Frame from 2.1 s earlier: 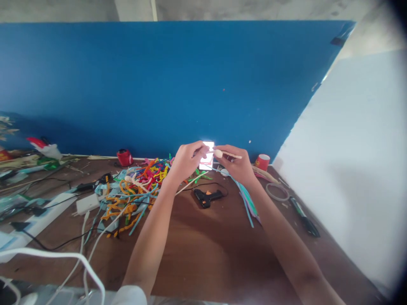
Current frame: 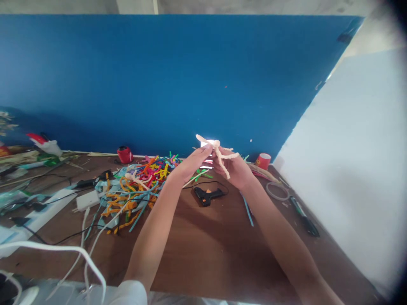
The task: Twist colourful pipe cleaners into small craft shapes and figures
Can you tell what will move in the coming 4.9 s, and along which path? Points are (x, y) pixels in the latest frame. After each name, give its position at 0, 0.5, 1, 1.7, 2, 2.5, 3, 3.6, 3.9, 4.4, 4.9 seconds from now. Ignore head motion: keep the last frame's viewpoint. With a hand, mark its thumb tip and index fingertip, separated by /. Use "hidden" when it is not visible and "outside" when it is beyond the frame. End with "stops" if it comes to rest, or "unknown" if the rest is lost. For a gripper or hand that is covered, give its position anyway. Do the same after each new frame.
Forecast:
pale peach pipe cleaner figure: (218, 151) (207, 148) (213, 147) (210, 146) (210, 152) (212, 148) (215, 146) (210, 153) stops
left hand: (215, 146)/(219, 157) (214, 141)/(211, 149) (219, 152)/(217, 144) (215, 140)/(215, 142) (218, 146)/(217, 152) (219, 147)/(216, 148) (217, 148)/(220, 146) (217, 146)/(214, 149) (217, 148)/(216, 152) (214, 148)/(214, 151) (215, 146)/(212, 149)
right hand: (217, 148)/(215, 155) (213, 151)/(212, 165) (218, 153)/(215, 151) (227, 145)/(224, 143) (225, 153)/(214, 150) (221, 151)/(218, 155) (217, 153)/(219, 157) (222, 156)/(219, 155) (222, 152)/(225, 154) (226, 154)/(221, 154) (222, 156)/(215, 154)

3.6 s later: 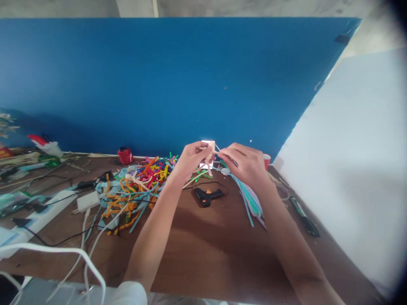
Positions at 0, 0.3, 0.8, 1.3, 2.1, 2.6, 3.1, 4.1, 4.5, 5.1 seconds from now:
pale peach pipe cleaner figure: (211, 153) (211, 154) (208, 156) (209, 154) (214, 148) (209, 151) (214, 150) (212, 147) (211, 147) (208, 145)
right hand: (222, 156)/(219, 156) (222, 152)/(225, 155) (226, 155)/(221, 155) (222, 157)/(215, 155) (214, 154)/(217, 158) (219, 156)/(217, 157) (219, 154)/(225, 160) stops

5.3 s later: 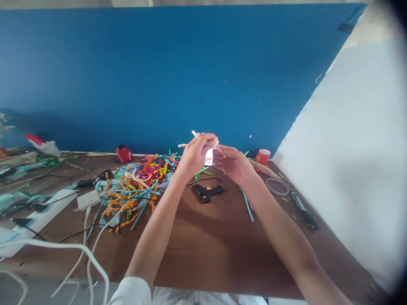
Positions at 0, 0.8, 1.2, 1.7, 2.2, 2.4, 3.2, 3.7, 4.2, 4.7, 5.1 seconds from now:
pale peach pipe cleaner figure: (211, 143) (202, 142) (200, 146) (204, 144) (207, 143) (204, 142) (204, 142) (211, 144) (203, 145) (208, 146) (203, 142)
left hand: (210, 145)/(215, 142) (212, 145)/(205, 140) (208, 148)/(204, 147) (214, 149)/(209, 142) (215, 146)/(213, 143) (215, 147)/(211, 140) (215, 144)/(212, 141) (215, 150)/(222, 145) (214, 149)/(212, 143) (212, 148)/(218, 148) (213, 146)/(209, 142)
right hand: (217, 151)/(221, 155) (217, 151)/(213, 148) (221, 155)/(209, 151) (218, 151)/(219, 155) (217, 149)/(222, 155) (217, 146)/(219, 152) (218, 150)/(216, 152) (219, 149)/(224, 155) (218, 151)/(212, 149) (218, 151)/(219, 156) (219, 148)/(215, 147)

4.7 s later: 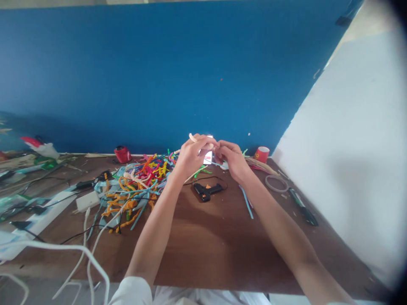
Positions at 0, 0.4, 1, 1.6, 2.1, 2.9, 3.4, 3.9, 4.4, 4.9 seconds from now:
left hand: (210, 147)/(216, 146) (211, 144)/(207, 141) (211, 146)/(210, 141) (215, 146)/(211, 140) (214, 146)/(209, 145) (216, 153)/(210, 147) (209, 148)/(211, 149) (215, 148)/(216, 145) (212, 146)/(209, 142) (212, 149)/(211, 145)
right hand: (216, 150)/(218, 154) (217, 147)/(213, 146) (216, 149)/(215, 154) (221, 146)/(218, 150) (219, 143)/(221, 155) (218, 153)/(212, 153) (215, 147)/(216, 154) (216, 145)/(217, 151) (220, 148)/(214, 147) (216, 148)/(215, 153)

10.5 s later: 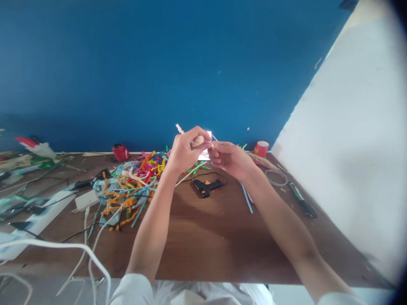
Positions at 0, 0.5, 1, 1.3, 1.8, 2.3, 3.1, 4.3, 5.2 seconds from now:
left hand: (210, 144)/(208, 142) (208, 142)/(203, 137) (203, 144)/(210, 144) (209, 144)/(211, 137) (210, 141)/(207, 134) (212, 141)/(208, 135) (211, 145)/(207, 142) (207, 143)/(205, 142) (207, 144)/(199, 137)
right hand: (211, 146)/(215, 151) (212, 144)/(208, 145) (212, 143)/(212, 149) (211, 144)/(215, 150) (214, 139)/(214, 144) (213, 140)/(216, 149) (211, 146)/(215, 152) (213, 145)/(212, 151) (214, 147)/(211, 150)

